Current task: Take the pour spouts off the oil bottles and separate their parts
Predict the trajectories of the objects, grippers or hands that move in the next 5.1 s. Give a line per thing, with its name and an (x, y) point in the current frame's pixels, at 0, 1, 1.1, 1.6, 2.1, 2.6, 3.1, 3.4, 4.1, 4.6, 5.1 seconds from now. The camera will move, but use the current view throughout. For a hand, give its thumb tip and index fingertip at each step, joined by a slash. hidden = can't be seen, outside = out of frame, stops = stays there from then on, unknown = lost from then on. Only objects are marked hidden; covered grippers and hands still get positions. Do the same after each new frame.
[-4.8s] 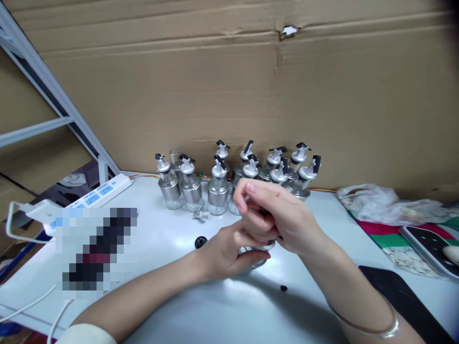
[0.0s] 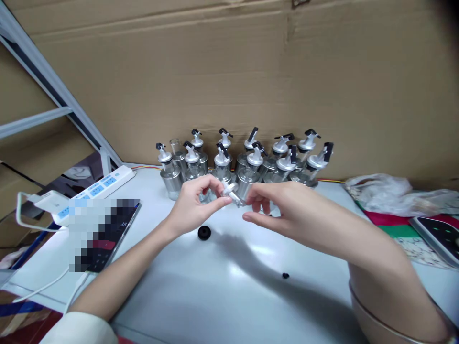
silver pour spout body: (231, 193) (253, 203) (253, 208) (258, 204) (252, 214) (241, 217) (248, 210) (244, 204) (239, 195) stops
small black spout cap: (285, 275) (285, 275) (285, 275) hidden hidden hidden hidden hidden (252, 184) (253, 186) (254, 188)
left hand: (231, 197)/(220, 197) (252, 229)/(243, 216) (254, 234)/(244, 224) (273, 271)/(279, 272) (250, 193)/(246, 194) (253, 193)/(244, 203) (264, 201)/(250, 202) (254, 193)/(245, 193) (250, 183)/(237, 187) (251, 191)/(241, 194) (250, 190)/(240, 194)
right hand: (247, 215)/(252, 213) (262, 194)/(277, 209) (263, 198)/(279, 212) (267, 193)/(280, 208) (263, 200)/(266, 213) (251, 206)/(251, 219) (258, 198)/(266, 213) (257, 189)/(258, 205) (258, 185)/(259, 201) (256, 188)/(256, 203) (260, 183)/(247, 186)

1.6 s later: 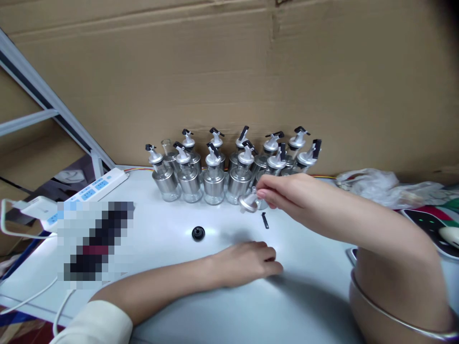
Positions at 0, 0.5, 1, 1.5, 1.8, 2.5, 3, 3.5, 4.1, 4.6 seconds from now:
silver pour spout body: (249, 203) (243, 213) (233, 216) (239, 209) (235, 203) (230, 195) (233, 198) (231, 199) (231, 204) (235, 213)
small black spout cap: hidden hidden hidden hidden hidden (242, 183) (243, 185) (245, 187) (245, 189) (251, 198)
left hand: (267, 269)/(273, 269) (241, 193)/(237, 193) (242, 192)/(235, 203) (253, 200)/(241, 201) (243, 192)/(235, 193) (237, 183)/(227, 187) (239, 190)/(231, 194) (238, 190)/(229, 194) (241, 190)/(226, 200) (245, 199)/(231, 206)
right hand: (257, 192)/(271, 206) (251, 199)/(257, 212) (241, 206)/(242, 218) (248, 198)/(256, 212) (245, 188)/(248, 204) (245, 185)/(247, 201) (242, 188)/(245, 203) (247, 182)/(236, 186) (246, 187)/(224, 188) (251, 196)/(235, 198)

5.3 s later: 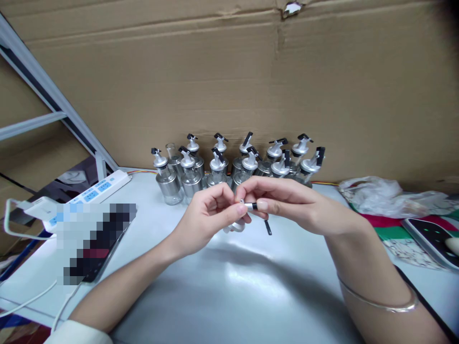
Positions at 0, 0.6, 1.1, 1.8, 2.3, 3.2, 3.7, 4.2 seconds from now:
silver pour spout body: (238, 219) (237, 208) (243, 209) (244, 209) (262, 184) (246, 184) (243, 203) (239, 207)
black ribbed rubber stopper: (202, 242) (202, 242) (202, 242) (201, 234) (234, 194) hidden (230, 211) (228, 214)
left hand: (252, 206)/(233, 212) (246, 200)/(232, 204) (192, 227)/(197, 228) (195, 226)/(199, 233) (219, 198)/(220, 202) (219, 195)/(222, 194) (225, 221)/(250, 195) (220, 226)/(240, 204)
right hand: (256, 204)/(241, 208) (245, 196)/(238, 202) (251, 200)/(251, 203) (252, 202)/(253, 203) (268, 176)/(276, 180) (253, 174)/(260, 177) (245, 190)/(253, 192) (238, 195)/(247, 195)

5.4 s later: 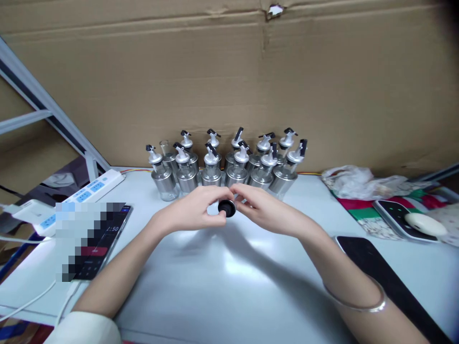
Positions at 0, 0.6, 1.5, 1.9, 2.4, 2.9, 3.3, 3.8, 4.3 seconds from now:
silver pour spout body: (231, 203) (232, 219) (226, 228) (226, 227) (226, 227) (227, 228) (226, 230) (226, 233) (230, 225)
black ribbed rubber stopper: (226, 208) (230, 225) (227, 234) (227, 234) (227, 234) (228, 234) (227, 237) (227, 240) (230, 233)
left hand: (220, 214)/(233, 209) (229, 226)/(228, 218) (225, 241)/(219, 242) (225, 239)/(219, 241) (226, 239)/(219, 242) (227, 239)/(221, 242) (224, 244)/(221, 242) (222, 247)/(218, 245) (225, 240)/(227, 232)
right hand: (233, 200)/(232, 208) (232, 228)/(232, 221) (228, 242)/(224, 233) (228, 241)/(224, 232) (228, 241)/(225, 232) (229, 238)/(225, 231) (231, 246)/(222, 232) (231, 248)/(225, 237) (234, 239)/(231, 229)

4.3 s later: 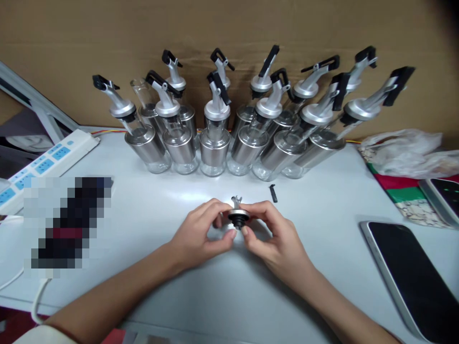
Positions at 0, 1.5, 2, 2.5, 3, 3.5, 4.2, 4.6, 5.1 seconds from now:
silver pour spout body: (237, 209) (237, 221) (237, 221) (237, 222) (236, 224) (232, 221) (229, 224) (228, 233) (229, 234)
black ribbed rubber stopper: (238, 221) (233, 232) (233, 232) (232, 234) (230, 234) (223, 227) (220, 231) (217, 240) (217, 242)
black spout lever: (273, 192) (243, 203) (242, 204) (241, 207) (242, 209) (243, 205) (239, 210) (241, 223) (241, 224)
left hand: (231, 229)/(233, 218) (234, 239)/(236, 192) (233, 240)/(238, 196) (233, 239)/(236, 192) (231, 240)/(241, 202) (225, 236)/(236, 198) (222, 236)/(238, 204) (220, 245)/(241, 218) (217, 247)/(242, 219)
right hand: (242, 229)/(239, 216) (247, 211)/(253, 215) (244, 213)/(250, 214) (243, 217)/(249, 214) (246, 215)/(246, 213) (245, 212)/(246, 208) (240, 218)/(243, 217) (243, 228)/(234, 225) (239, 233)/(237, 235)

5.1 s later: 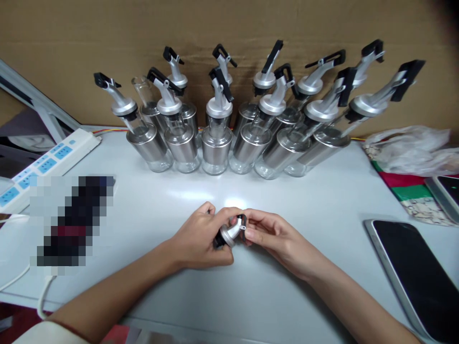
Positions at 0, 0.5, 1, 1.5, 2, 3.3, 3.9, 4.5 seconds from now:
silver pour spout body: (231, 232) (229, 231) (228, 229) (228, 233) (235, 235) (298, 249) (300, 237) hidden
black ribbed rubber stopper: (219, 240) (219, 242) (219, 238) (220, 243) (226, 246) hidden hidden (329, 164)
black spout lever: (243, 223) (240, 220) (239, 219) (238, 221) (242, 219) (305, 245) (312, 231) hidden
glass and steel oil bottle without spout: (151, 112) (151, 112) (151, 112) (151, 112) (151, 112) hidden (250, 219) (242, 208)
left hand: (220, 245)/(244, 217) (222, 246)/(242, 214) (223, 243)/(238, 211) (223, 245)/(236, 216) (231, 246)/(240, 217) unknown
right hand: (242, 231)/(239, 233) (237, 229)/(233, 235) (240, 234)/(229, 231) (236, 235)/(236, 239) (243, 233)/(233, 231) (295, 223)/(310, 256) (333, 199)/(302, 238) unknown

